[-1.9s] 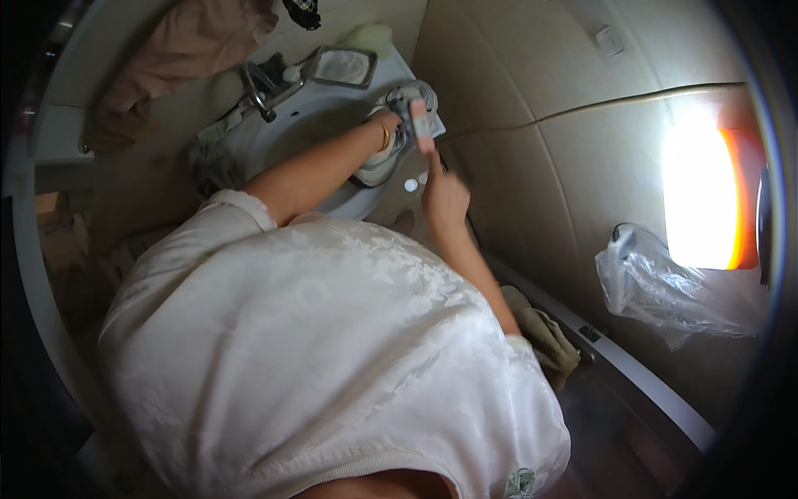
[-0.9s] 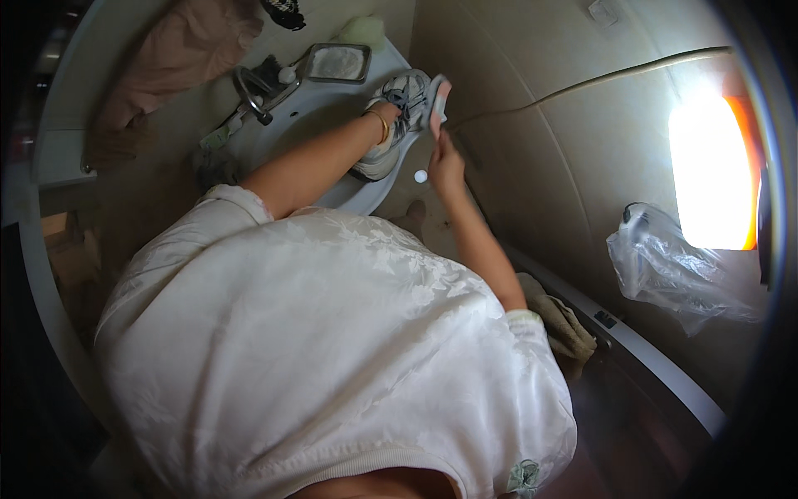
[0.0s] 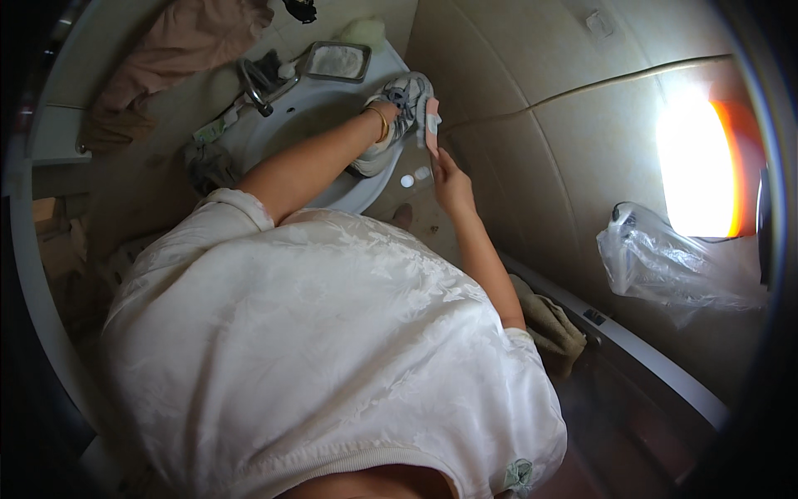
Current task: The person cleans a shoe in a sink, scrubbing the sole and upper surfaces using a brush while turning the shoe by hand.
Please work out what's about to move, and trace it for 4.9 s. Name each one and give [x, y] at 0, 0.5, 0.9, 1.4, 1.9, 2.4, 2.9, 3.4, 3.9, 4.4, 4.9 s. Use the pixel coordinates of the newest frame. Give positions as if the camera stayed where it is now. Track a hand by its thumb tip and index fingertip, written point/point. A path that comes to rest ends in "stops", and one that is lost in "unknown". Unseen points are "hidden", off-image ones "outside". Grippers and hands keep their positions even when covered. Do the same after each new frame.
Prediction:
pink scrub brush: [431, 132] [442, 157] [448, 106] [443, 133] [442, 138] [445, 109] [445, 106] [454, 111] [428, 75] [344, 61] [458, 118]
left hand: [398, 112]/[389, 112] [410, 108]/[397, 117] [420, 121]/[393, 117] [408, 121]/[382, 116] [404, 118]/[382, 115] [407, 117]/[387, 114] [402, 121]/[385, 115] [404, 121]/[386, 112] [412, 122]/[389, 115] stops
right hand: [439, 163]/[443, 150] [450, 195]/[452, 181] [462, 139]/[461, 120] [456, 176]/[455, 157] [454, 173]/[455, 161] [458, 134]/[458, 124] [469, 132]/[466, 120] [473, 105]/[472, 110] [452, 74]/[454, 77] [364, 58]/[366, 59] [502, 123]/[497, 117]

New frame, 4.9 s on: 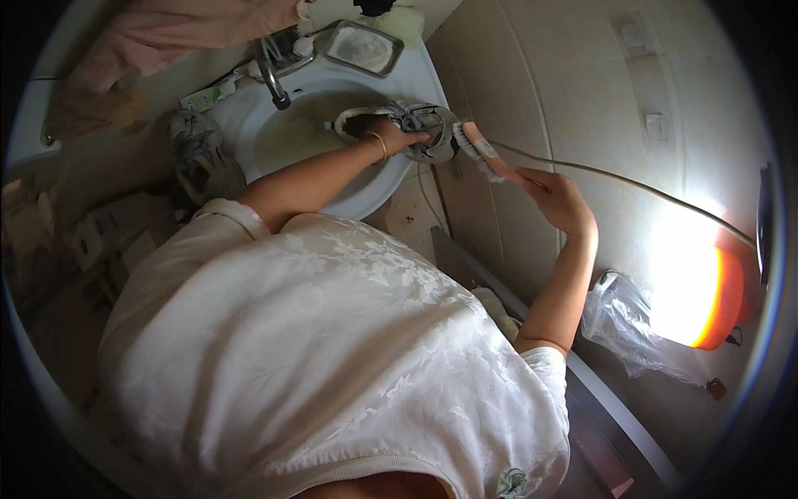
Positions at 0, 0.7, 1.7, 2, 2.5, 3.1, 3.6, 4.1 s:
pink scrub brush: [486, 155] [476, 140] [476, 118] [471, 132] [453, 110] [474, 132] [466, 104] [434, 174]
left hand: [425, 139]/[406, 120] [425, 136]/[410, 117] [429, 130]/[409, 116] [422, 128]/[399, 115] [437, 134]/[412, 119] [426, 133]/[407, 118] [431, 131]/[411, 121] [436, 124]/[399, 117]
right hand: [529, 175]/[524, 164] [500, 172]/[496, 161] [474, 174]/[485, 143] [480, 181]/[481, 151] [471, 152]/[468, 123] [501, 154]/[497, 145] [479, 132]/[478, 129] [420, 218]/[432, 199]

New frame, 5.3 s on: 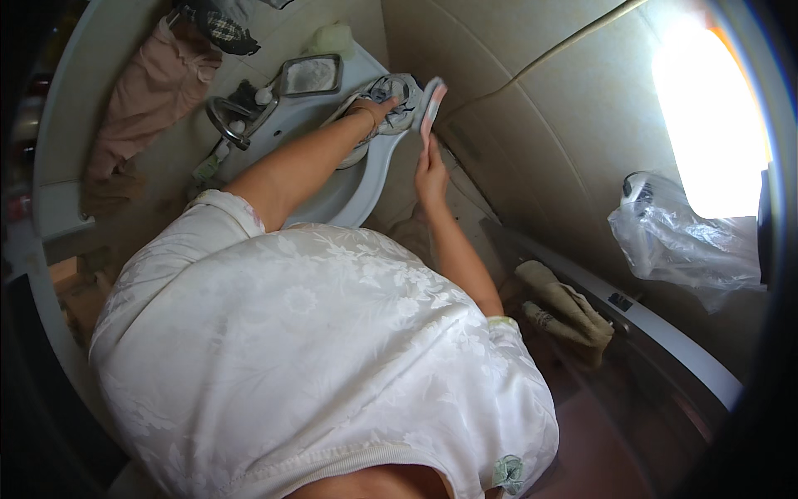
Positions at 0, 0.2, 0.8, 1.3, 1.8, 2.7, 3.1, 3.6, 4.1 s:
grey and white sneaker: [378, 110] [377, 109] [370, 132] [364, 138] [363, 137] [369, 131] [369, 123] [361, 123] [363, 125]
pink scrub brush: [430, 114] [428, 124] [444, 128] [376, 113] [398, 131] [397, 120] [480, 77] [440, 137] [442, 120]
left hand: [402, 97]/[371, 108] [399, 99]/[368, 107] [381, 157]/[367, 138] [381, 163]/[371, 148] [383, 160]/[374, 140] [384, 150]/[379, 140] [376, 144]/[367, 123] [377, 144]/[373, 130] [379, 134]/[377, 120]
right hand: [424, 149]/[430, 133] [425, 164]/[432, 146] [489, 162]/[486, 149] [419, 113]/[425, 114] [421, 116]/[421, 116] [407, 113]/[422, 113] [506, 123]/[506, 113] [471, 160]/[467, 147] [471, 138]/[469, 125]

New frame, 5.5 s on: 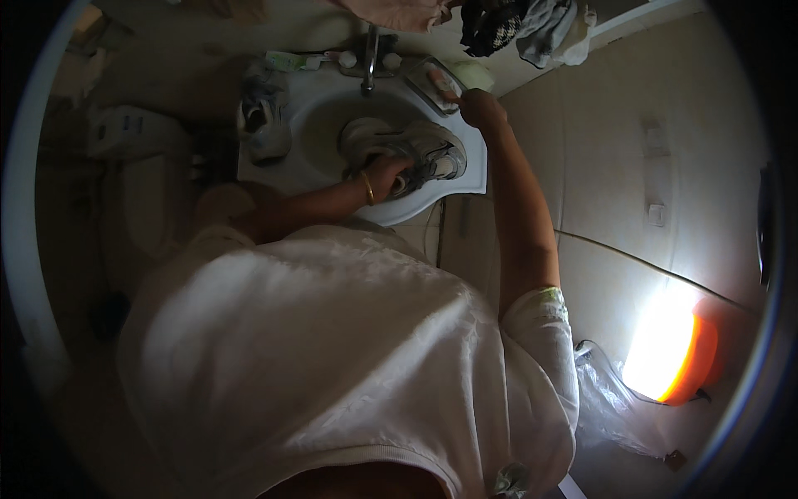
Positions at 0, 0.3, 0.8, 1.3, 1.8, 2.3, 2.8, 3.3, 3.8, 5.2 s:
grey and white sneaker: [405, 150] [389, 143] [407, 135] [425, 141] [424, 145] [422, 148] [418, 150] [429, 159] [424, 156] [387, 138]
pink scrub brush: [446, 90] [441, 89] [463, 102] [476, 169] [454, 161] [456, 161] [458, 168] [495, 207] [472, 171] [459, 199]
left hand: [410, 162]/[413, 160] [393, 148]/[398, 149] [423, 151]/[420, 162] [447, 169]/[433, 178] [439, 174]/[421, 182] [435, 176]/[418, 183] [423, 173]/[411, 177] [426, 169]/[430, 169] [425, 164]/[424, 159] [388, 127]/[392, 128]
right hand: [464, 104]/[467, 101] [440, 95]/[462, 106] [481, 116]/[484, 132] [487, 212]/[490, 200] [469, 208]/[473, 195] [463, 209]/[469, 195] [470, 217]/[475, 202] [511, 242]/[515, 231] [505, 201]/[505, 196] [479, 228]/[477, 221]

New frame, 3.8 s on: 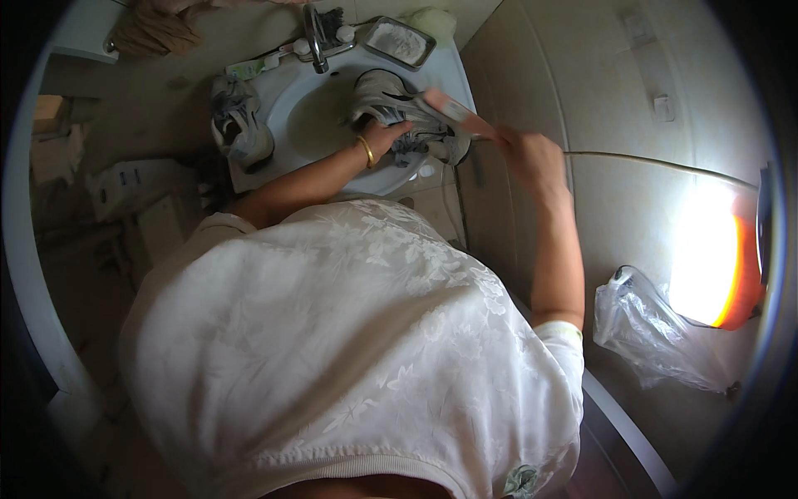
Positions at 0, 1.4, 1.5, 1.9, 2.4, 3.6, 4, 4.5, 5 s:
grey and white sneaker: [409, 115] [367, 108] [366, 109] [375, 105] [403, 113] [407, 119] [406, 112] stops
pink scrub brush: [458, 115] [458, 149] [447, 157] [470, 157] [423, 113] [476, 129] [477, 135] [476, 135] [476, 145]
left hand: [412, 122]/[410, 118] [364, 96]/[370, 96] [363, 96]/[369, 94] [385, 103]/[384, 103] [409, 121]/[409, 122] [403, 121]/[407, 122] [402, 110]/[409, 110] [398, 112]/[405, 115] [395, 107]/[401, 110]
right hand: [501, 137]/[500, 132] [485, 173]/[483, 166] [477, 181]/[474, 173] [492, 194]/[476, 190] [468, 153]/[466, 135] [492, 162]/[493, 149] [495, 168]/[498, 154] [489, 168]/[492, 158] [494, 184]/[498, 169]

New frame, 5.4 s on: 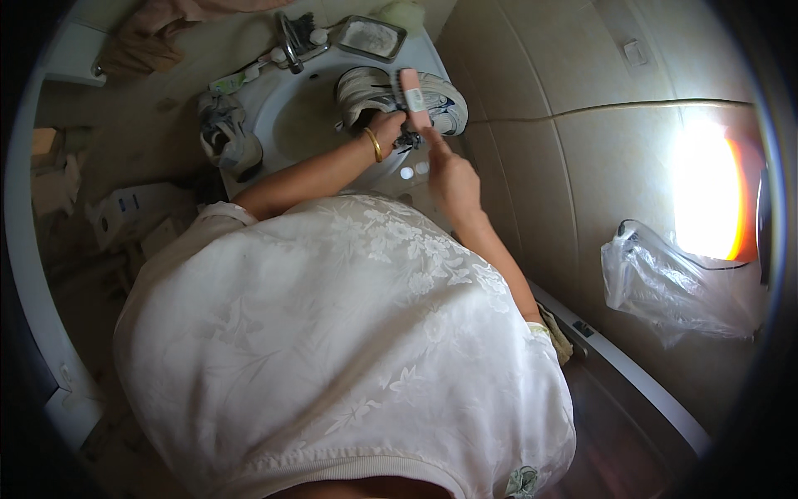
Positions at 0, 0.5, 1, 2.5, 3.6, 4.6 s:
grey and white sneaker: [399, 104] [399, 115] [395, 116] [421, 126] [416, 128] [413, 125]
pink scrub brush: [414, 102] [420, 113] [421, 121] [454, 123] [442, 100] [437, 104]
left hand: [407, 110]/[413, 110] [408, 133]/[398, 139] [400, 139]/[394, 133] [422, 119]/[423, 79] [429, 117]/[420, 79] [427, 124]/[414, 86]
right hand: [448, 153]/[444, 128] [458, 155]/[446, 133] [458, 153]/[439, 131] [466, 171]/[469, 149] [440, 124]/[452, 94] [434, 126]/[448, 100]

